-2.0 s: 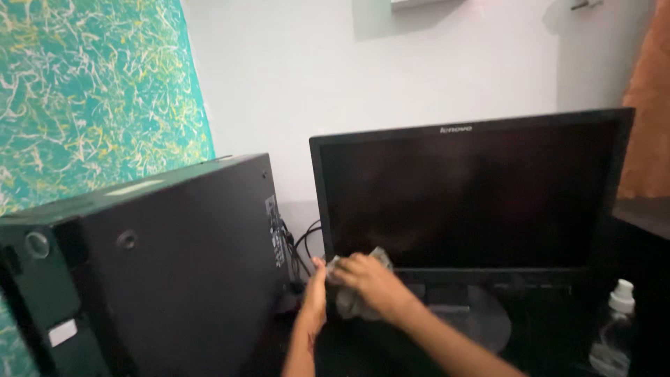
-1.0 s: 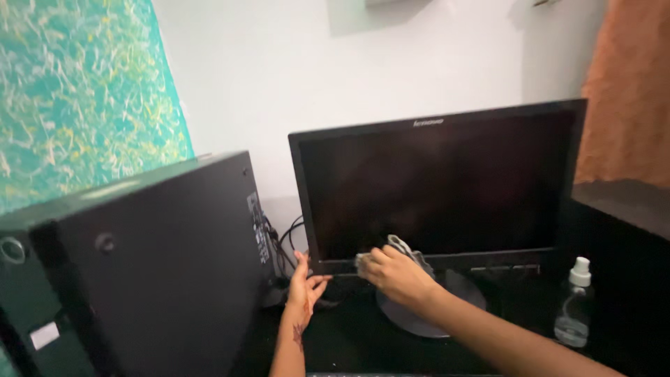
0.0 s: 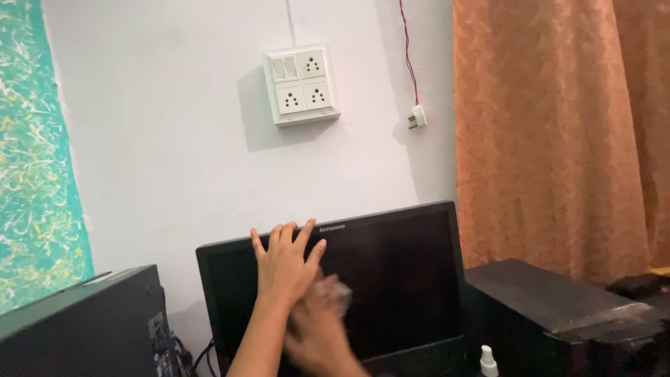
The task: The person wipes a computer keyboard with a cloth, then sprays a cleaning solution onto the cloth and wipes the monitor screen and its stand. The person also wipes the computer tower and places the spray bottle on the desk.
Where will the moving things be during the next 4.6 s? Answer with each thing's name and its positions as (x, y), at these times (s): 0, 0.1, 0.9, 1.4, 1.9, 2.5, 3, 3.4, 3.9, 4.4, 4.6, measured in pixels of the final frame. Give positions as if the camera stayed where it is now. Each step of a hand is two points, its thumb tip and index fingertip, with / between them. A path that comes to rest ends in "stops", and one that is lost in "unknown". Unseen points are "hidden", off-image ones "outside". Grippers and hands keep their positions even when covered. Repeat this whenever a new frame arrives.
grey cleaning cloth: (331, 297) (295, 312) (373, 244) (404, 322) (399, 278) (393, 311) (255, 329) outside outside outside outside
left hand: (320, 245)/(310, 220) (323, 242)/(312, 222) (337, 247)/(314, 221) (337, 249)/(313, 222) (334, 246)/(311, 221) (332, 245)/(313, 226) (330, 247)/(310, 224) (339, 332)/(334, 291) outside outside outside
right hand: (283, 327)/(295, 283) (273, 347)/(268, 308) (371, 261)/(365, 234) (378, 321)/(415, 309) (397, 287)/(406, 258) (384, 323)/(406, 298) (262, 358)/(260, 327) outside outside outside outside

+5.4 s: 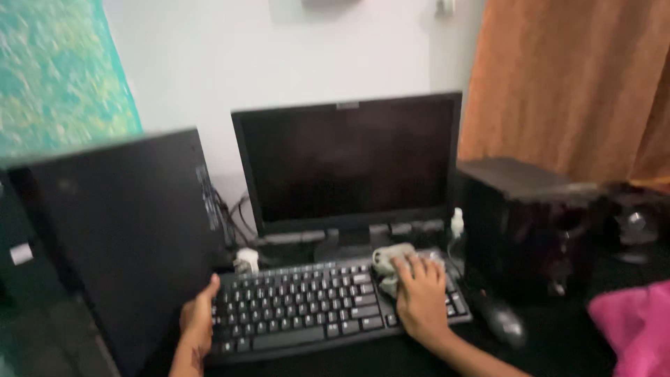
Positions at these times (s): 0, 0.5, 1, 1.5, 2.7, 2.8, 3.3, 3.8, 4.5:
grey cleaning cloth: (398, 266) (399, 252) (462, 241) (473, 247) (493, 214) (494, 218) (471, 185) (243, 283) (180, 310)
clear spray bottle with white nozzle: (456, 241) (456, 241) (456, 241) hidden (459, 232) (461, 235) (390, 204) (224, 266) (241, 278)
black computer keyboard: (330, 306) (325, 281) (329, 294) stops
black computer mouse: (500, 319) (500, 319) (500, 319) (447, 289) (490, 306) (490, 306) (490, 306) (490, 306) hidden
left hand: (217, 280)/(220, 302) (259, 254)/(238, 259) (482, 279)/(452, 269) (451, 261)/(452, 274) (466, 236)/(444, 210) (462, 237)/(441, 203) (405, 189)/(391, 193) (210, 240)/(235, 241) (151, 301)/(150, 289)
right hand: (403, 284)/(397, 259) (398, 261)/(407, 248) (473, 223)/(473, 210) (482, 218)/(482, 215) (488, 183)/(488, 178) (486, 183)/(489, 177) (465, 180)/(487, 167) (232, 255)/(236, 243) (225, 277)/(218, 266)

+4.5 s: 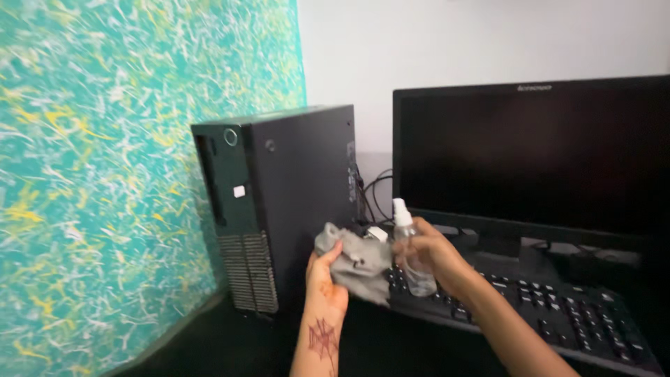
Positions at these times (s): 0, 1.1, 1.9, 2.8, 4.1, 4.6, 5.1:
grey cleaning cloth: (356, 262) (370, 284) (370, 311) (374, 306) (363, 309) (340, 265) (325, 240)
clear spray bottle with white nozzle: (412, 251) (410, 251) (439, 266) (418, 264) (432, 273) (409, 287) (415, 285)
left hand: (338, 247)/(336, 238) (348, 252)/(358, 252) (346, 256)/(369, 268) (349, 252)/(369, 263) (335, 257)/(358, 266) (304, 226)/(330, 229) (285, 196)/(313, 201)
right hand: (406, 245)/(395, 234) (381, 250)/(412, 281) (386, 261)/(412, 260) (376, 275)/(405, 269) (385, 283)/(408, 280) (411, 238)/(397, 268) (410, 251)/(394, 252)

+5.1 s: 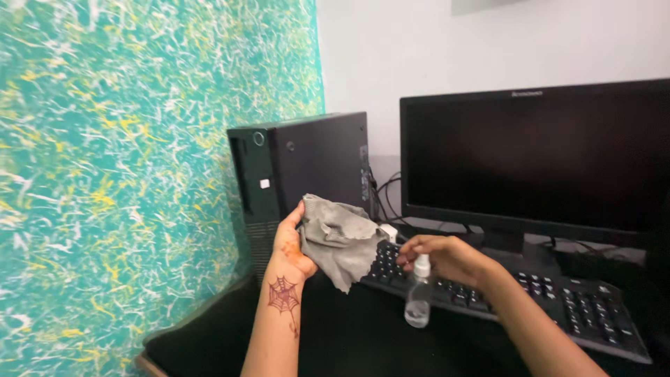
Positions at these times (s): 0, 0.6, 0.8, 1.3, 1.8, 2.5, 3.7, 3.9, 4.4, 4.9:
grey cleaning cloth: (339, 239) (336, 139) (354, 136) (303, 139) (292, 188) (307, 140) (273, 106) (275, 110) (280, 108) (318, 125)
left hand: (303, 199)/(328, 203) (310, 114)/(324, 118) (309, 102)/(299, 106) (288, 119)/(294, 107) (287, 120)/(289, 111) (287, 119)/(292, 118) (263, 115)/(268, 127) (261, 114)/(266, 124) (256, 104)/(259, 115) (240, 98)/(246, 96)
right hand: (417, 249)/(404, 250) (350, 135)/(334, 140) (363, 137)/(356, 127) (298, 149)/(320, 131) (299, 166)/(314, 153) (302, 149)/(313, 133) (272, 100)/(280, 117) (278, 104)/(285, 117) (281, 97)/(284, 116) (321, 116)/(322, 124)

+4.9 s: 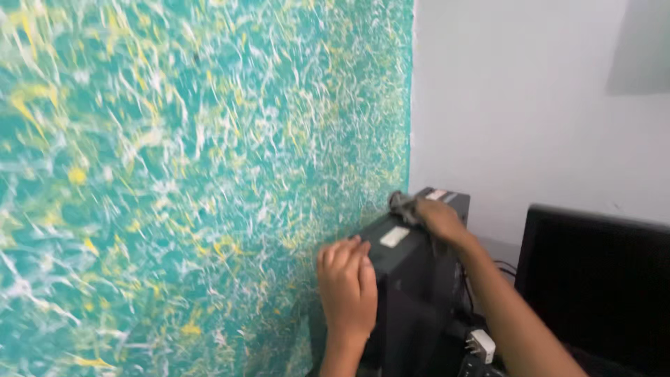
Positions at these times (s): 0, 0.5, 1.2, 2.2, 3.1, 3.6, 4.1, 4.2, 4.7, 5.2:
grey cleaning cloth: (408, 210) (378, 241) (390, 226) (413, 207) (434, 191) (473, 245) (466, 231) (472, 239) (449, 294) (478, 259)
left hand: (362, 254)/(363, 241) (351, 227)/(349, 228) (382, 239)/(390, 243) (382, 234)/(386, 232) (380, 240)/(381, 233) (393, 238)/(384, 221) (424, 245)/(426, 223) stops
right hand: (414, 205)/(412, 207) (382, 260)/(371, 236) (389, 250)/(386, 223) (416, 228)/(419, 204) (425, 207)/(433, 194) (461, 258)/(449, 257) (455, 247)/(440, 245) (463, 252)/(446, 245) (434, 304)/(421, 297) (471, 262)/(458, 258)

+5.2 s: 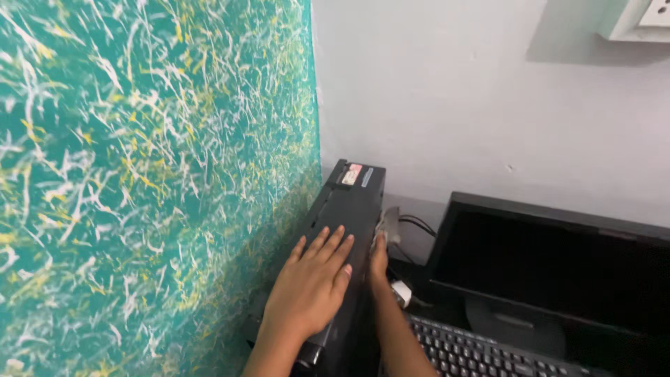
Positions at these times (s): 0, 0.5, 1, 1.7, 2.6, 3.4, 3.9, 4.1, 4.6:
grey cleaning cloth: (387, 228) (350, 257) (319, 314) (298, 376) outside (213, 330) (265, 301) (261, 295) (264, 303)
left hand: (346, 267)/(345, 236) (321, 224)/(314, 194) (317, 293)/(298, 275) (296, 376)/outside outside (210, 328)/(203, 311) (304, 283)/(280, 266) stops
right hand: (381, 233)/(369, 228) (340, 270)/(334, 257) (323, 225)/(313, 217) (298, 245)/(297, 228) (296, 244)/(298, 226) (290, 247)/(292, 229) (300, 237)/(296, 207) stops

